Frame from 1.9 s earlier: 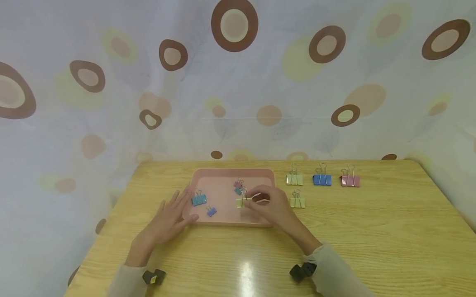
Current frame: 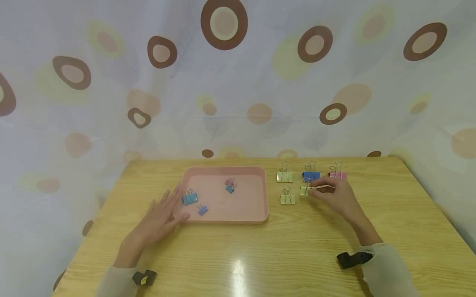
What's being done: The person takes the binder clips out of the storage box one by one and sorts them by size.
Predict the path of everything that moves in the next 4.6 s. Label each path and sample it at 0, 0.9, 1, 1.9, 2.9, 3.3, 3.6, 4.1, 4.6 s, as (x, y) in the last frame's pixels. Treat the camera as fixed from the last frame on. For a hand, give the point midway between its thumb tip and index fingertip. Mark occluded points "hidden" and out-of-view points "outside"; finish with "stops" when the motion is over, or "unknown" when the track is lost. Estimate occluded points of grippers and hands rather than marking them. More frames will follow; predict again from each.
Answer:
medium yellow binder clip: (306, 191) (313, 198) stops
right hand: (312, 188) (317, 194) (317, 194) (320, 190) (295, 189) (268, 191) (248, 190) (225, 188) (208, 190)

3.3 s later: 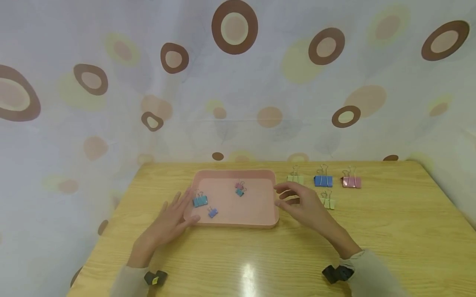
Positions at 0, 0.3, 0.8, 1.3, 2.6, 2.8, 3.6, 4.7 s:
medium teal binder clip: (200, 201) (200, 201) (200, 201) (200, 201) (206, 200) (209, 199) (225, 199) (258, 202)
right hand: (278, 194) (258, 194) (235, 191) (217, 192) (212, 198) (213, 196) (231, 195) (264, 199)

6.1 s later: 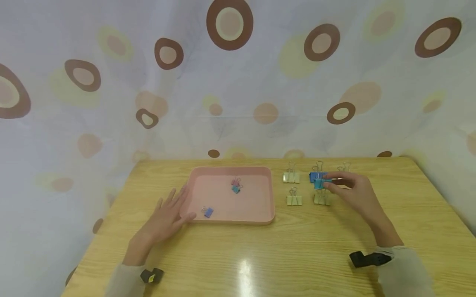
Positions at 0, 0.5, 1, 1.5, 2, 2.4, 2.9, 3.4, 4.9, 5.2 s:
medium teal binder clip: (322, 183) (343, 186) (352, 196) stops
right hand: (325, 180) (347, 182) (356, 191) (355, 194) (359, 185) (355, 179) (333, 178) (305, 186) (223, 200) (218, 203)

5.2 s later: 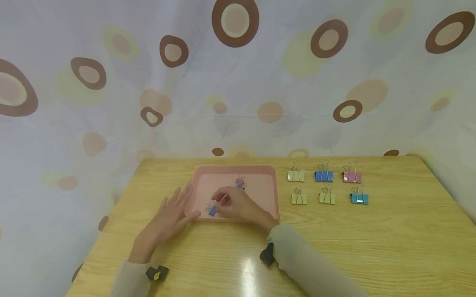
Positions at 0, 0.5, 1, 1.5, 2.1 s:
small blue binder clip: (213, 210) (213, 210) (213, 211) (221, 204) (237, 206)
right hand: (222, 202) (216, 210) (219, 211) (226, 204) (242, 204)

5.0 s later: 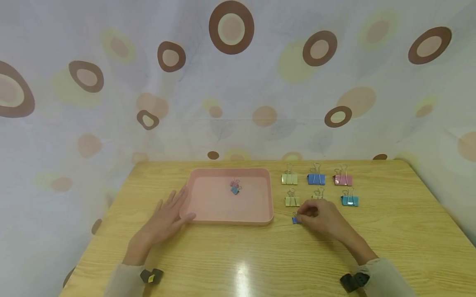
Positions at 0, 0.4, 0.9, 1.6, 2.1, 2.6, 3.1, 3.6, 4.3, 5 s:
small teal binder clip: (234, 191) (234, 191) (234, 191) (234, 191) (234, 191) (235, 189) (234, 191) (230, 196) (229, 200) (236, 201)
right hand: (300, 214) (296, 200) (270, 197) (249, 190) (241, 187) (239, 187) (238, 191) (237, 195) (236, 198) (242, 200)

